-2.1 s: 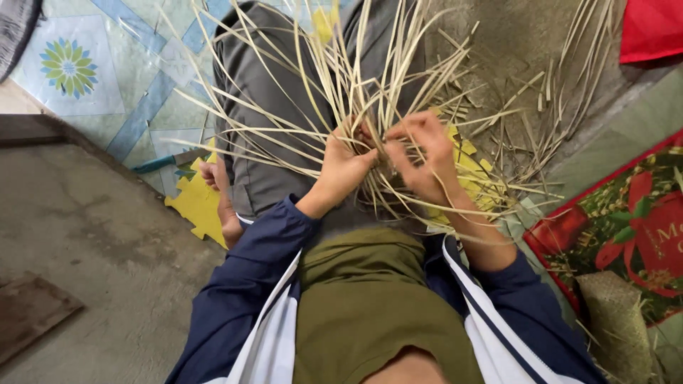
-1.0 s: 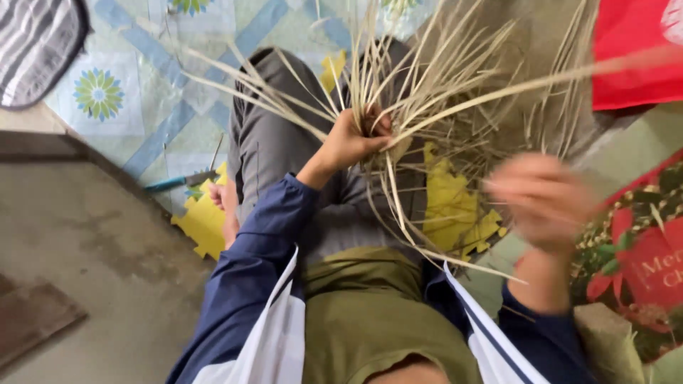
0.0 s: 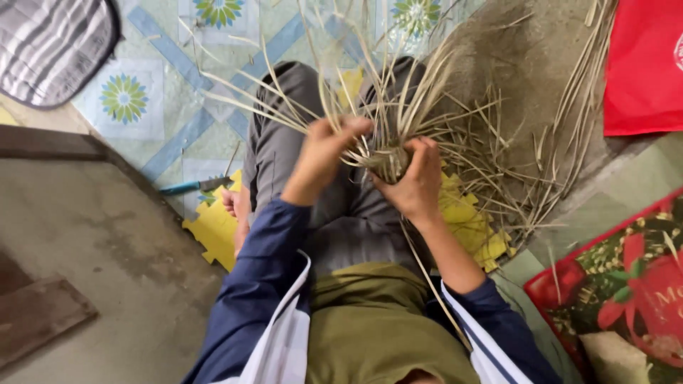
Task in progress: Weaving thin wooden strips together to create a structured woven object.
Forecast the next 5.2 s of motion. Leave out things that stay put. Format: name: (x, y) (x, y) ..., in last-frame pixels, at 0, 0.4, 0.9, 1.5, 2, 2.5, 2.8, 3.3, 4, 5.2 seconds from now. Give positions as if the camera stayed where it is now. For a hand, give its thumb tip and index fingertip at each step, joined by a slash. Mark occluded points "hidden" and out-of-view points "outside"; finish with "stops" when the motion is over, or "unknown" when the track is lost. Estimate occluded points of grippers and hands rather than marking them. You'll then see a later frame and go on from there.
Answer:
woven piece with long loose wooden strips: (388, 160) (384, 166) (402, 171) (391, 172) (393, 177) (396, 174) (396, 172) (393, 166) (387, 173) (386, 181)
left hand: (369, 125)/(365, 126) (226, 90)/(162, 104) (398, 170)/(400, 172) (388, 172)/(388, 167) (388, 178)/(389, 172) (393, 179)/(392, 174) (389, 173)/(389, 167) (383, 171)/(382, 164) (380, 177)/(380, 172) (388, 177)/(376, 162)
right hand: (375, 175)/(406, 145) (366, 175)/(395, 156) (393, 210)/(434, 180) (418, 222)/(417, 218) (402, 175)/(408, 173) (391, 189)/(391, 189) (396, 191)/(388, 186) (384, 183)/(385, 182) (384, 166)/(394, 165) (392, 187)/(392, 187)

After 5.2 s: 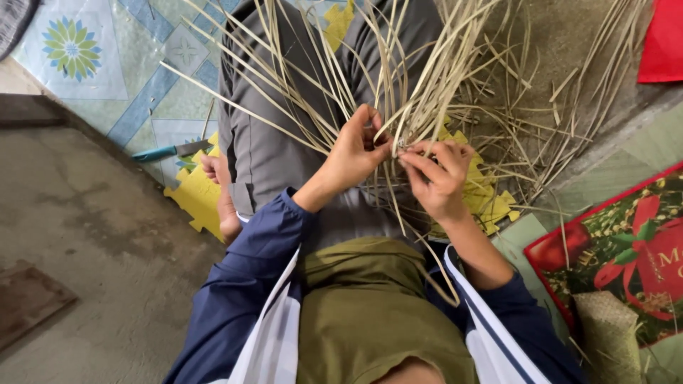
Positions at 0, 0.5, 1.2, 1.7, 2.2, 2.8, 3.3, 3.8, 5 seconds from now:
left hand: (395, 144)/(381, 127) (400, 149)/(394, 123) (397, 149)/(389, 126) (401, 154)/(403, 139) (397, 153)/(402, 145) (396, 145)/(399, 143) (403, 149)/(400, 143) (404, 145)/(399, 130) (405, 155)/(407, 143)
right hand: (399, 156)/(400, 156) (408, 142)/(413, 136) (411, 147)/(414, 143) (405, 151)/(411, 142) (409, 142)/(417, 137) (401, 162)/(399, 161) (401, 169)/(405, 168) (677, 224)/(666, 234) (405, 154)/(405, 151)

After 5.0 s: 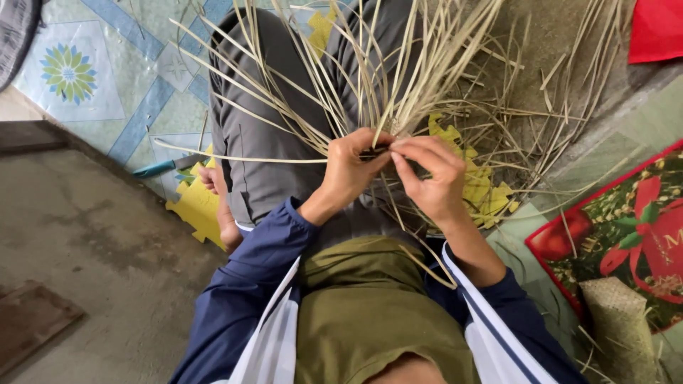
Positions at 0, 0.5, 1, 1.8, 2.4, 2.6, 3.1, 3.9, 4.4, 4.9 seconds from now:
left hand: (395, 153)/(395, 141) (393, 150)/(393, 141) (392, 144)/(390, 137) (387, 142)/(380, 127) (389, 143)/(377, 123) (393, 145)/(382, 125) (391, 150)/(384, 132) (391, 148)/(378, 137) (392, 152)/(394, 143) (395, 149)/(395, 142)
right hand: (394, 152)/(393, 149) (392, 132)/(399, 125) (394, 137)/(398, 132) (392, 152)/(388, 150) (392, 153)/(393, 150) (397, 146)/(397, 144) (393, 144)/(406, 126) (397, 147)/(393, 138) (400, 148)/(400, 138) (401, 146)/(398, 141)

